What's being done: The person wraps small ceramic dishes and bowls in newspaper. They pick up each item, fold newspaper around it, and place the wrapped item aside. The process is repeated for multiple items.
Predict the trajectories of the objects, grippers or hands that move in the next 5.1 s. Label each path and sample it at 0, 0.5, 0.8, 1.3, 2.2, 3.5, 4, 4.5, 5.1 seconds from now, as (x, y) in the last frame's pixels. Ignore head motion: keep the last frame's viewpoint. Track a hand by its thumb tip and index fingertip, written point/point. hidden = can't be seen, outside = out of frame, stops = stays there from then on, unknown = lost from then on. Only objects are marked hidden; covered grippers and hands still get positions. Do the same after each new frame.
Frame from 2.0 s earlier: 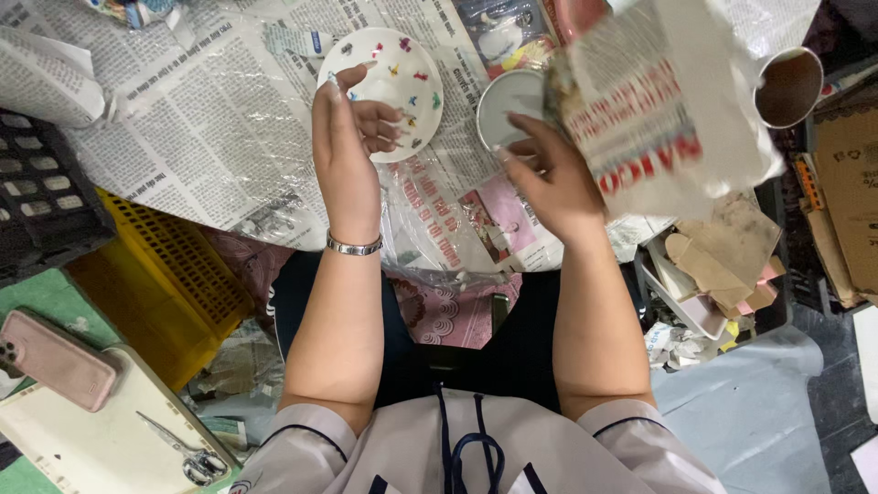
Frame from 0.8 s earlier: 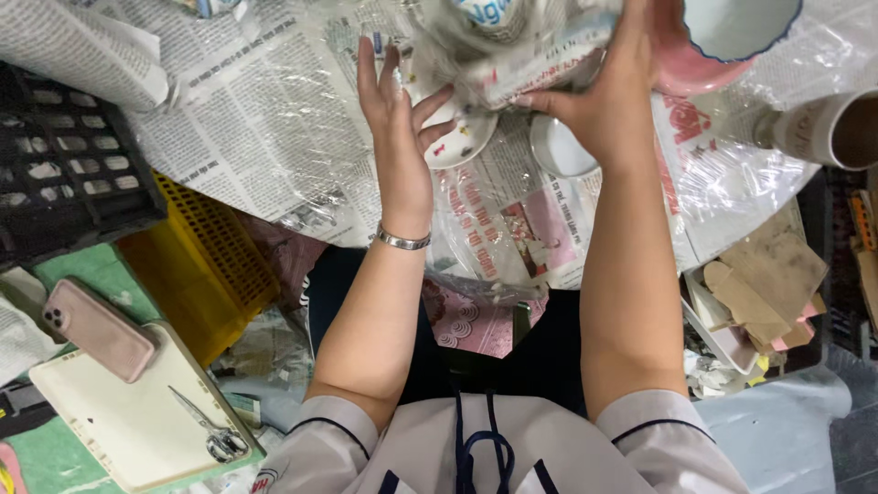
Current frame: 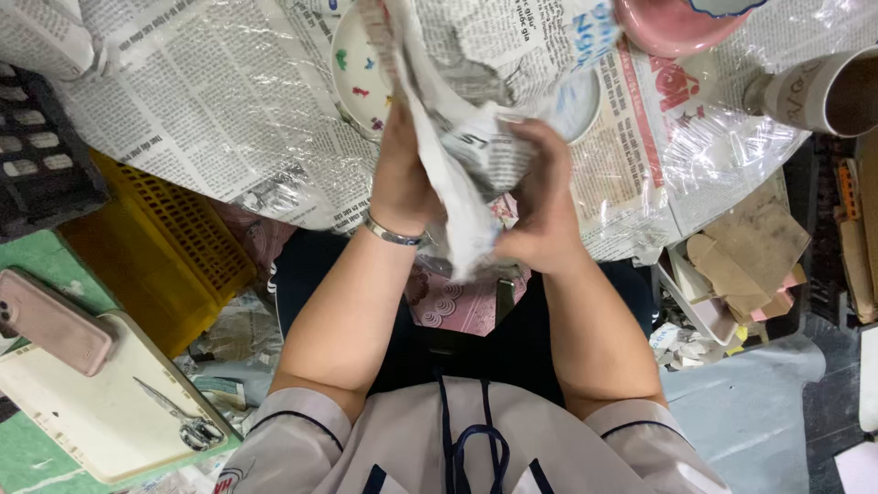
newspaper sheet with red headlines: (480, 103) (524, 118) (402, 127) (553, 169) (441, 75) (556, 197) (499, 162) (506, 105) (510, 127)
left hand: (409, 113)/(436, 60) (487, 172)/(448, 62) (431, 110)/(423, 75) (494, 139)/(486, 113) (402, 93)/(398, 70) (461, 143)/(478, 126) (429, 111)/(451, 81) (470, 138)/(508, 127) (481, 140)/(462, 89)
right hand: (492, 244)/(531, 127) (650, 164)/(585, 78) (613, 173)/(474, 168) (589, 124)/(529, 105) (475, 149)/(437, 101) (587, 190)/(590, 163) (541, 180)/(518, 167) (604, 184)/(652, 91) (534, 156)/(536, 134)

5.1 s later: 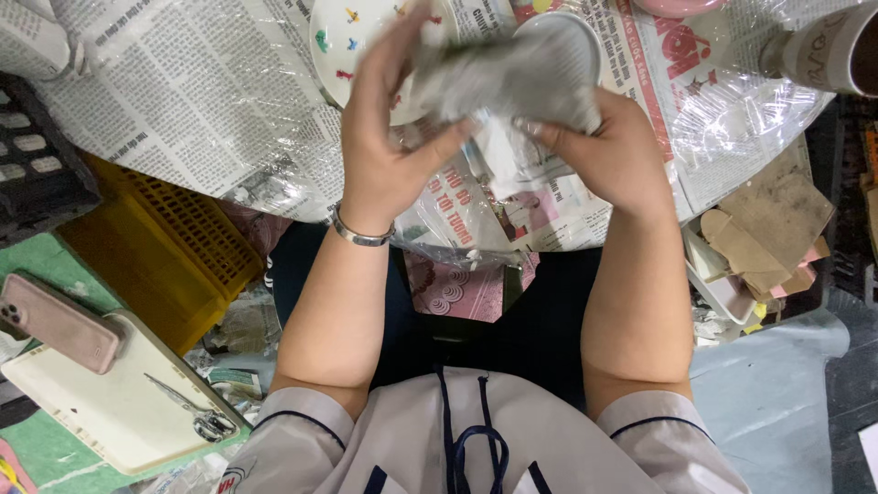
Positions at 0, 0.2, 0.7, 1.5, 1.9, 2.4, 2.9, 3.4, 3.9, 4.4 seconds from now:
newspaper sheet with red headlines: (508, 99) (507, 76) (520, 137) (515, 111) (504, 150) (514, 154) (517, 125) (512, 129) (499, 263) hidden
left hand: (475, 113)/(452, 54) (484, 114)/(465, 49) (466, 107)/(478, 59) (494, 129)/(499, 75) (506, 162)/(510, 119) (506, 151)/(491, 135) (448, 114)/(458, 101) (467, 113)/(480, 94) (294, 20)/outside (322, 13)/outside
right hand: (535, 130)/(536, 106) (517, 126)/(532, 75) (561, 119)/(555, 111) (569, 84)/(566, 60) (532, 143)/(533, 130) (546, 103)/(564, 106) (579, 98)/(577, 85) (567, 111)/(570, 87) (544, 220)/(537, 205) (522, 89)/(545, 30)

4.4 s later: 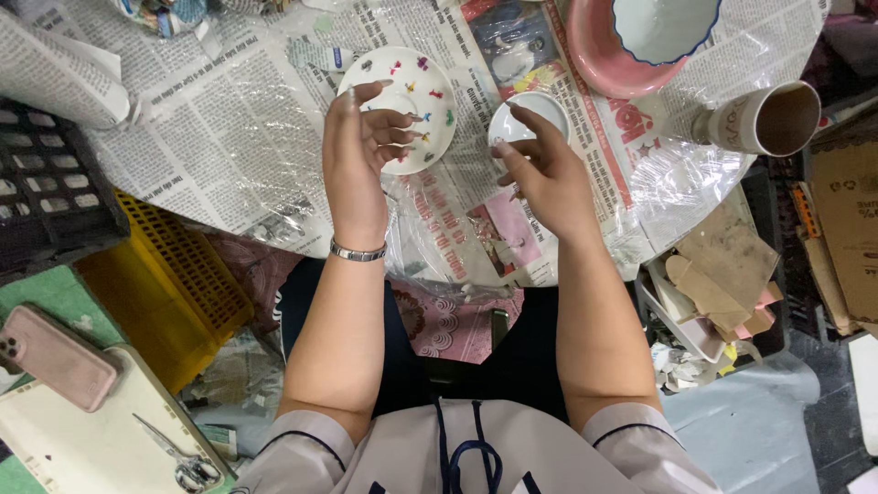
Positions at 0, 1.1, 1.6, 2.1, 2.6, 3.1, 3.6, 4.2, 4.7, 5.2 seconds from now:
outer newspaper wrapper: hidden hidden outside outside outside (352, 0) (339, 18) outside (490, 126) (460, 101)
left hand: (347, 102)/(382, 88) (392, 113)/(413, 111) (394, 111)/(417, 106) (315, 89)/(355, 87) (332, 89)/(369, 90) (332, 90)/(368, 88) (335, 96)/(368, 91) (378, 99)/(395, 86) (465, 137)/(442, 93) (414, 122)/(426, 89)
right hand: (502, 153)/(517, 110) (485, 163)/(491, 127) (474, 127)/(475, 85) outside (389, 43)/outside (364, 40)/outside (363, 45)/outside (442, 18)/outside (520, 153)/(570, 111) (454, 171)/(523, 96)

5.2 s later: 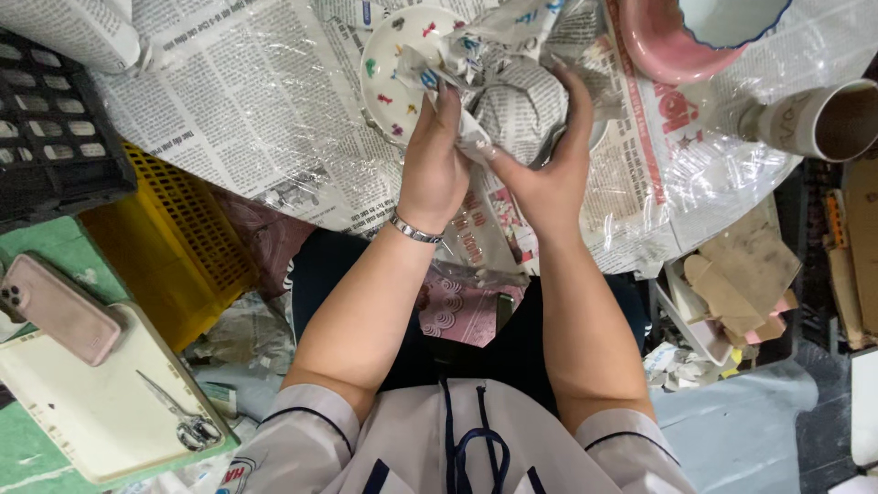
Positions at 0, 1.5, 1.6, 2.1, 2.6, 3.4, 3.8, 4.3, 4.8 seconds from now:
outer newspaper wrapper: (501, 75) outside stops
newspaper sheet with wide white margin: (521, 103) (558, 258) (566, 315) (533, 348) (510, 187) (503, 176) (509, 170) (501, 168) (519, 164)
left hand: (446, 96)/(460, 59) (527, 300)/(536, 280) (529, 348)/(534, 331) (513, 377)/(488, 322) (486, 178)/(497, 144) (488, 181)/(472, 126) (476, 157)/(476, 135) (456, 161)/(463, 124) (497, 207)/(482, 137)
right hand: (483, 152)/(565, 76) (608, 285)/(569, 233) (615, 342)/(580, 284) (597, 356)/(551, 301) (576, 183)/(529, 144) (553, 175)/(538, 145) (547, 168)/(539, 146) (545, 166)/(540, 138) (590, 157)/(576, 131)

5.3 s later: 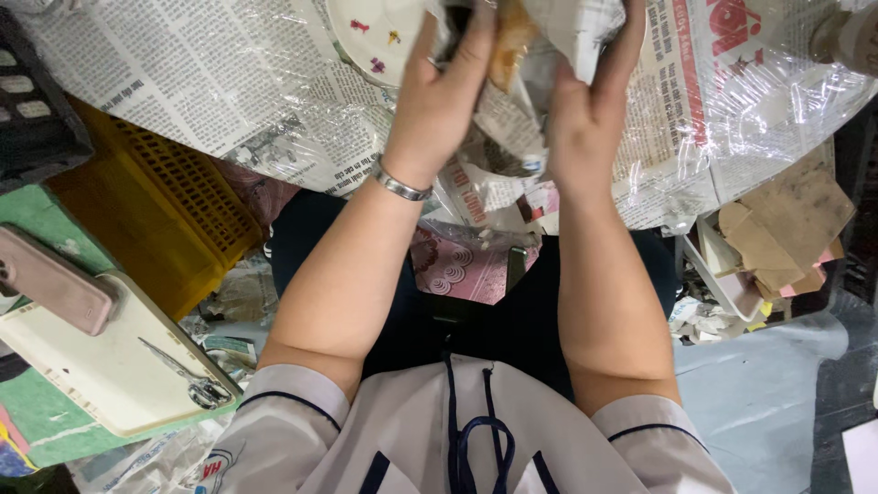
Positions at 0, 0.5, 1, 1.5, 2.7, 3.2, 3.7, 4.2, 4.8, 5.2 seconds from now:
orange and white ceramic cup: (519, 52) (523, 96) (531, 96) (504, 68) (551, 26) outside (409, 46) stops
newspaper sheet with wide white margin: (556, 27) (560, 48) (579, 46) outside outside outside (293, 73) (577, 367) (612, 364) (589, 347)
crumpled newspaper sheet with blue lettering: (521, 130) (525, 151) (561, 158) (647, 142) (454, 170) (454, 170) (490, 311) outside outside outside
left hand: (477, 33)/(492, 5) (495, 61)/(521, 39) (487, 53)/(518, 37) (478, 24)/outside outside outside (261, 87)/(188, 27) (545, 398)/(545, 342) (570, 411)/(592, 380) (567, 392)/(598, 374)
right hand: (563, 69)/outside (619, 68)/(655, 12) (656, 54)/(653, 14) (746, 93)/(760, 38) (548, 55)/(531, 54) (464, 31)/(463, 43) (577, 141)/(558, 124) outside outside (551, 462)/(570, 450)

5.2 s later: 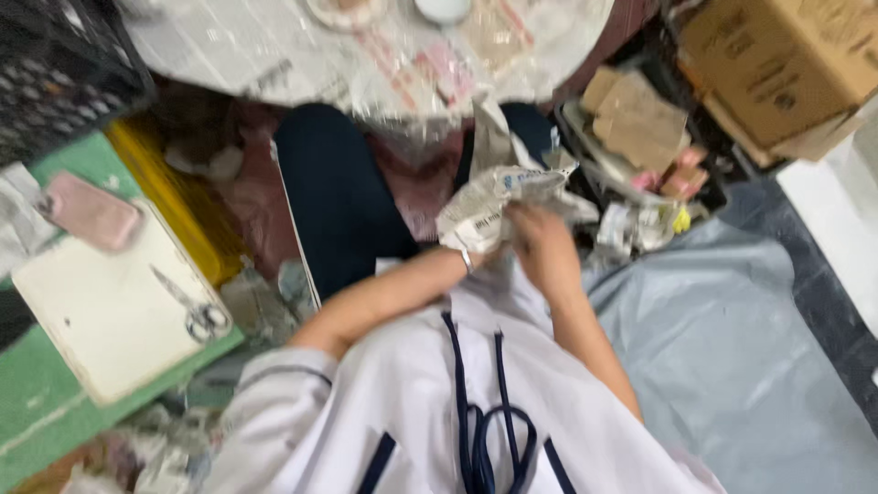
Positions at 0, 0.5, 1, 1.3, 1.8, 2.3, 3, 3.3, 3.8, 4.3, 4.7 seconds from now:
newspaper sheet with wide white margin: (510, 151) (525, 232) (559, 208) (545, 184) (563, 134) (557, 141) (550, 113) (534, 104) (552, 109) (571, 133) (565, 135)
crumpled newspaper sheet with blue lettering: (501, 203) (513, 149) (500, 163) (469, 145) (490, 152) (499, 159) (490, 144) (493, 149) (500, 148) (510, 158) (504, 150)
left hand: (520, 213)/(533, 180) (497, 221)/(516, 194) (420, 161)/(456, 154) (434, 147)/(444, 152) (452, 174)/(465, 172) (486, 179)/(474, 185) (464, 137)/(446, 149) (460, 157)/(452, 168) (474, 143)/(460, 119) (479, 178)/(514, 164) (455, 186)/(497, 186)
right hand: (509, 238)/(512, 204) (552, 199)/(547, 188) (532, 214)/(538, 214) (506, 228)/(525, 195) (542, 189)/(575, 158) (547, 191)/(537, 179) (530, 169)/(537, 144) (532, 146)/(541, 140) (542, 176)/(548, 174) (559, 178)/(586, 162) (558, 199)/(542, 188)

